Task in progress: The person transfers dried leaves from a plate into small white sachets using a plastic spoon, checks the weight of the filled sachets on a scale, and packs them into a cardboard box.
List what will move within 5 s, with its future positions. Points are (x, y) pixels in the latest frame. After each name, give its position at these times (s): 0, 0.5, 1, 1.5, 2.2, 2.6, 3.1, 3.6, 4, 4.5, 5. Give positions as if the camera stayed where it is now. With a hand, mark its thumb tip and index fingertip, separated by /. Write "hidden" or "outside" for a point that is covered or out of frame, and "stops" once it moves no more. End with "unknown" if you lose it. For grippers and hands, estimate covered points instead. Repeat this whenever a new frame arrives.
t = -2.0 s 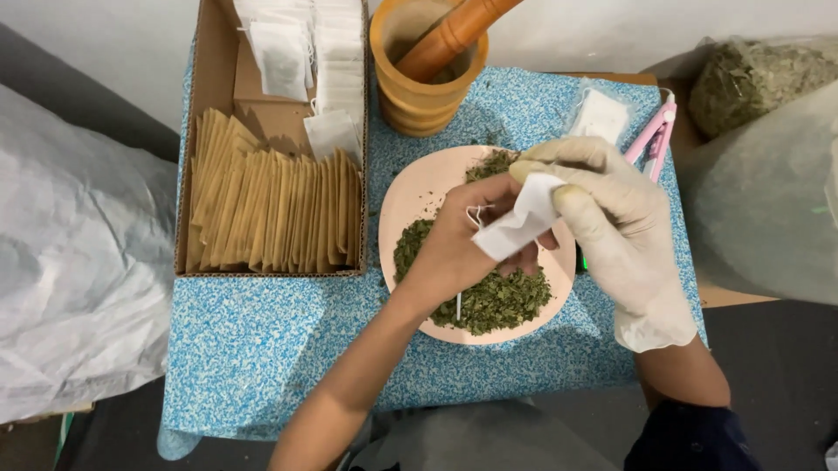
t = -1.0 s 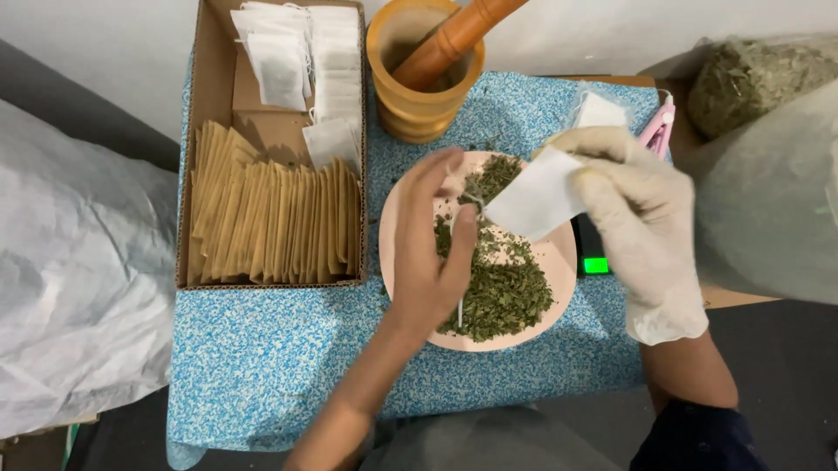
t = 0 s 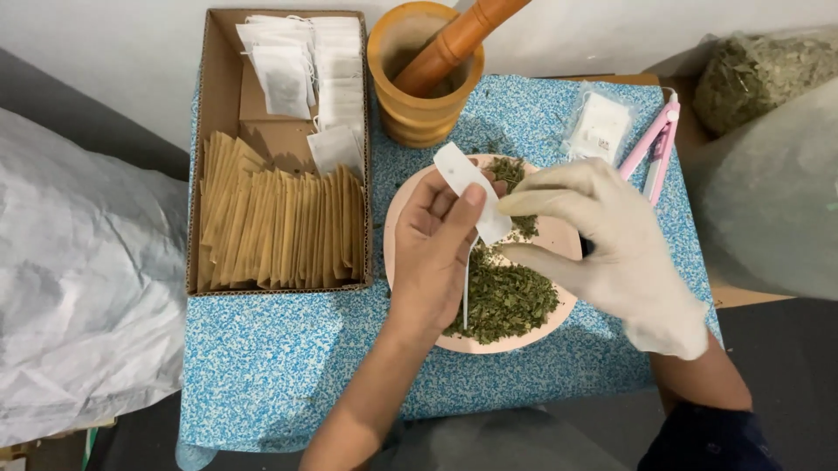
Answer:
white drawstring sachet: (471, 192) (481, 183) (484, 217) (461, 236) (470, 209) (510, 210) (509, 198) (521, 227) (516, 268) (583, 302) (569, 290)
left hand: (476, 195)/(470, 169) (477, 222)/(387, 167) (500, 237)/(491, 207) (459, 256)/(461, 206) (456, 234)/(457, 170) (483, 216)/(484, 144) (482, 201)/(501, 166) (501, 205)/(527, 190) (507, 275)/(519, 253) (538, 306)/(567, 287) (546, 294)/(568, 268)
right hand: (502, 259)/(504, 205) (529, 194)/(517, 179) (502, 230)/(505, 170) (471, 256)/(462, 204) (528, 218)/(530, 156) (526, 215)/(499, 166) (526, 192)/(529, 184) (544, 248)/(554, 216) (704, 205)/(693, 178) (634, 239)/(673, 203) (633, 236)/(672, 201)

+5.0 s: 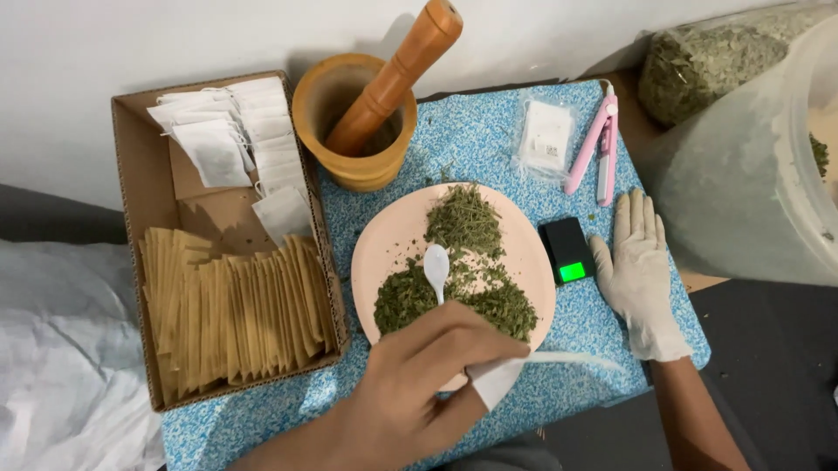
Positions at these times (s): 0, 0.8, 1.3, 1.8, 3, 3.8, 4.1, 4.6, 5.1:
white drawstring sachet: (530, 365) (344, 441) (254, 426) (322, 411) (442, 322) (461, 322) (449, 319) stops
left hand: (510, 370)/(526, 344) outside/(286, 374) (178, 469)/(199, 353) outside/(288, 377) (444, 334)/(430, 290) (473, 340)/(462, 295) (461, 340)/(450, 295) (465, 328)/(449, 287) (465, 334)/(452, 282)
right hand: (594, 236)/(624, 195) (596, 231)/(629, 191) (594, 226)/(626, 186) (587, 225)/(621, 185) (437, 330)/(434, 293) (451, 329)/(469, 262) (453, 331)/(463, 267) (470, 296)/(453, 304) (471, 302)/(462, 315)

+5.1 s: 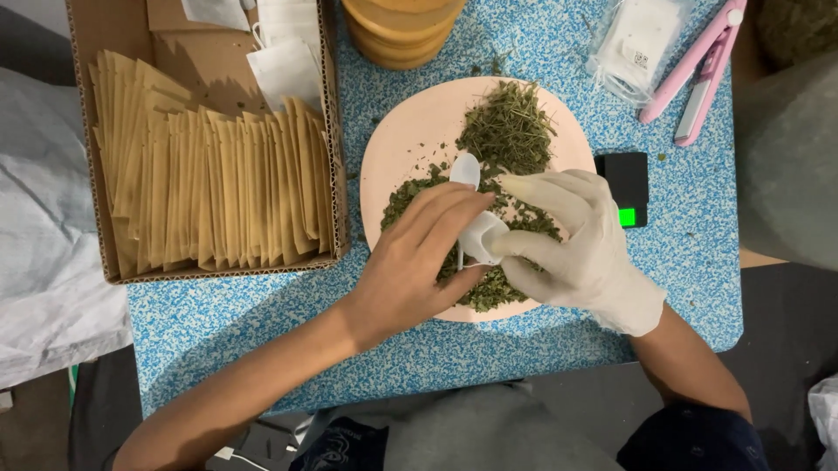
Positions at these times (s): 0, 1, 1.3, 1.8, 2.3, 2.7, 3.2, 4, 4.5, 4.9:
white drawstring sachet: (482, 238) (485, 246) (477, 244) (455, 249) (438, 258) (442, 259) (441, 259) (439, 250) (444, 250) (448, 245)
white plastic spoon: (462, 205) (462, 205) (462, 205) (462, 205) (466, 221) (552, 188) (582, 144) (528, 175) (560, 185) (552, 201)
left hand: (492, 266)/(491, 200) (501, 278)/(503, 217) (491, 268)/(498, 212) (473, 280)/(465, 219) (455, 269)/(444, 226) (461, 280)/(448, 229) (463, 287)/(445, 232) (460, 274)/(443, 212) (463, 278)/(447, 213) (471, 267)/(443, 205)
right hand: (509, 229)/(495, 241) (492, 216)/(496, 221) (501, 209)/(502, 241) (482, 250)/(475, 264) (471, 283)/(463, 273) (563, 186)/(563, 196) (625, 107)/(633, 105) (558, 139)/(570, 128) (613, 139)/(614, 133) (608, 163)/(621, 159)

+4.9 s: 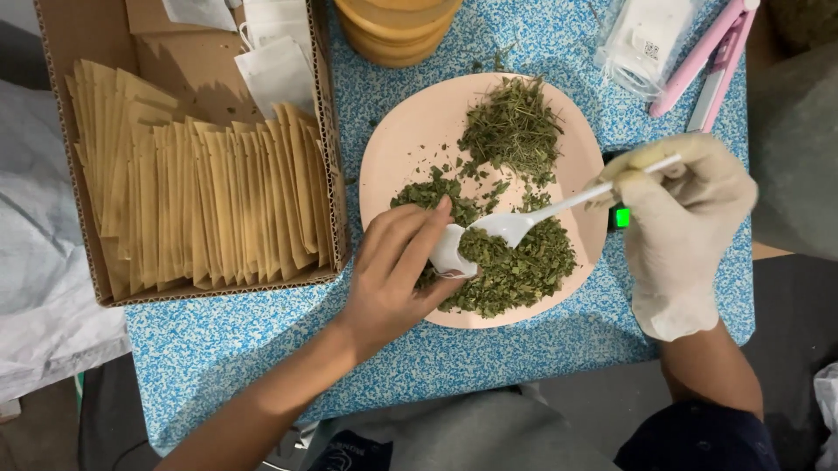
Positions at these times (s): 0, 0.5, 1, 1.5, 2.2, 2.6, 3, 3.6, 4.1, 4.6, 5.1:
white plastic spoon: (560, 207) (539, 224) (472, 262) (575, 196) (511, 179) (543, 169) (552, 206) (545, 259) (531, 161) (517, 172) (573, 190)
left hand: (475, 273)/(445, 211) (482, 279)/(434, 210) (472, 281)/(440, 222) (459, 275)/(435, 217) (457, 263)/(435, 216) (459, 275)/(434, 215) (460, 279)/(442, 219) (456, 270)/(418, 196) (454, 274)/(401, 189) (457, 270)/(406, 199) (460, 276)/(408, 195)
right hand: (619, 165)/(633, 161) (588, 192)/(607, 184) (509, 225)/(521, 225) (668, 141)/(662, 160) (534, 140)/(546, 130) (591, 115)/(591, 111) (630, 151)/(633, 150) (603, 311)/(607, 312) (568, 131)/(573, 128) (553, 130)/(564, 122) (655, 142)/(656, 139)

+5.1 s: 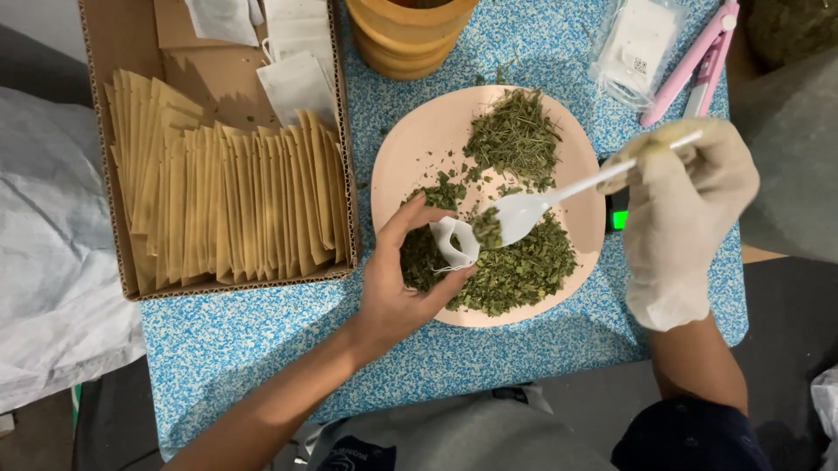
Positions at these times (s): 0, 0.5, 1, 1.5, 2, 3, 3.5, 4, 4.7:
white drawstring sachet: (454, 243) (453, 242) (444, 244) (453, 205) (501, 209) (485, 197) (314, 69) (194, 10) (218, 8)
white plastic spoon: (575, 188) (562, 242) (584, 225) (495, 244) (469, 255) stops
left hand: (469, 272)/(420, 195) (468, 270)/(419, 196) (444, 254)/(425, 193) (454, 180)/(505, 145) (497, 211)/(553, 135) (496, 240)/(501, 201) (300, 100)/(306, 64) outside outside
right hand: (648, 144)/(650, 140) (617, 253)/(630, 267) (701, 248)/(699, 265) (506, 285)/(508, 286) (534, 202)/(538, 189) (529, 156)/(539, 142) (363, 22)/(358, 31) outside outside

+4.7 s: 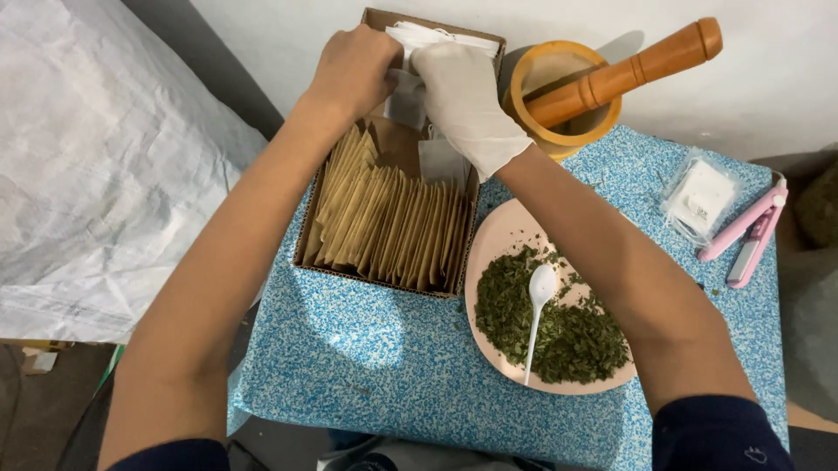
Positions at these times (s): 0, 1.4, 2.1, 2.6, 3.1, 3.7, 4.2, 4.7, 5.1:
white drawstring sachet: (407, 98) (441, 107) stops
clear plastic packet of empty sachets: (699, 198) (699, 198) (705, 196) (712, 210) (702, 213) (658, 236) (607, 298) (626, 293) (609, 287)
left hand: (379, 74)/(377, 79) outside/(561, 447) (526, 394)/(559, 371) (500, 376)/(570, 356) (509, 379)/(575, 357) (647, 283)/(607, 223) (620, 260)/(622, 229) (613, 251)/(617, 229) (554, 218)/(586, 241)
right hand: (441, 82)/(433, 83) (691, 243)/(698, 236) (715, 230)/(706, 225) (687, 233)/(695, 229) (702, 250)/(682, 228) (672, 273)/(683, 260) (633, 365)/(634, 348) (639, 326)/(648, 322) (645, 321)/(653, 323)

